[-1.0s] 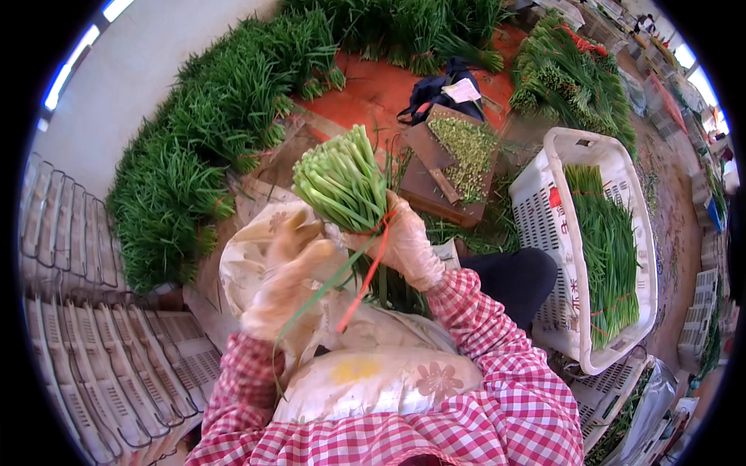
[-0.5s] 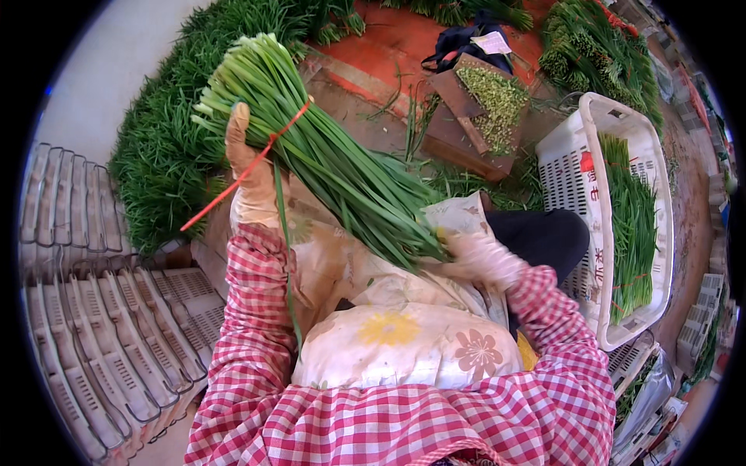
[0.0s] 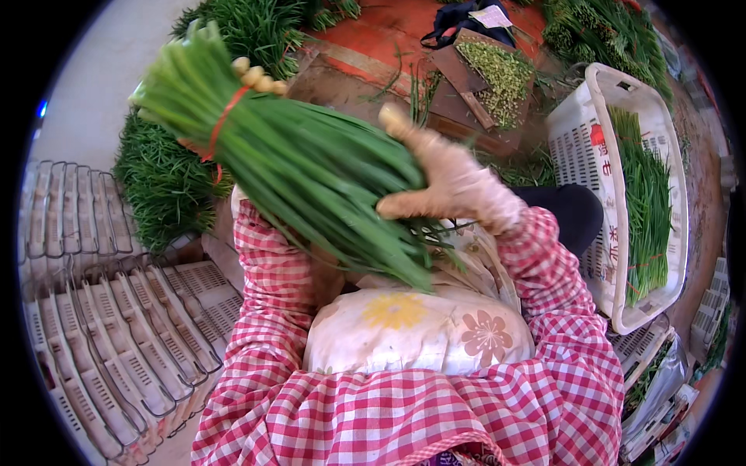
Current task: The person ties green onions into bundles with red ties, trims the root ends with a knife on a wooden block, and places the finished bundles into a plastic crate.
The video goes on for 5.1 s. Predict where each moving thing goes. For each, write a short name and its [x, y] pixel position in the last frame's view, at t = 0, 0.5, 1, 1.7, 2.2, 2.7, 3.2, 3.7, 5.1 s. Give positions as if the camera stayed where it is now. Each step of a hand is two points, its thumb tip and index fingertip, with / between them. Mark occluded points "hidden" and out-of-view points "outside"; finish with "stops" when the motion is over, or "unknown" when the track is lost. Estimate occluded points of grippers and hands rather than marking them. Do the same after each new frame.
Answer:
green onion bundle with red tie: [286, 161] [284, 141] hidden [680, 172] [635, 163] [640, 157] [639, 175] stops
green onion bundle with red tie: hidden hidden hidden hidden hidden [208, 134] [208, 134] [212, 138] [335, 78]
left hand: [184, 113]/[229, 70] [164, 109]/[203, 49] outside [243, 228]/[234, 224] [256, 285]/[248, 289] [328, 310]/[327, 312] [330, 247]/[335, 252] [245, 146]/[235, 156] [314, 114]/[342, 94]
right hand: [392, 195]/[407, 110] [388, 143]/[415, 59] unknown

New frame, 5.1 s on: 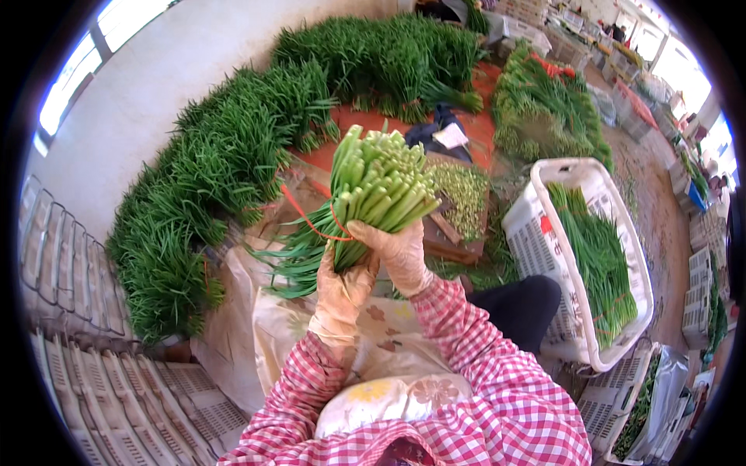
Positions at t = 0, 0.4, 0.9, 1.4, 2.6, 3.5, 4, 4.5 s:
green onion bundle with red tie: [353, 218] [425, 266] [416, 299] [410, 305] [408, 287] [412, 240] [400, 227] [399, 226]
broad-bladed knife: [436, 217] [436, 217] [436, 217] [436, 217] [436, 217] [478, 190] [474, 214] [470, 226]
left hand: [329, 244]/[352, 228] [373, 332]/[333, 237] [410, 301]/[397, 250] [406, 307]/[396, 253] [410, 284]/[404, 249] [437, 232]/[424, 213] [442, 238]/[426, 221] [441, 237]/[426, 221]
right hand: [354, 231]/[368, 189] [407, 282]/[444, 217] [464, 294]/[456, 261] [443, 258]/[443, 261] [535, 157]/[534, 145] [479, 220]/[485, 208] [492, 242]/[496, 241] [486, 249]/[491, 248]

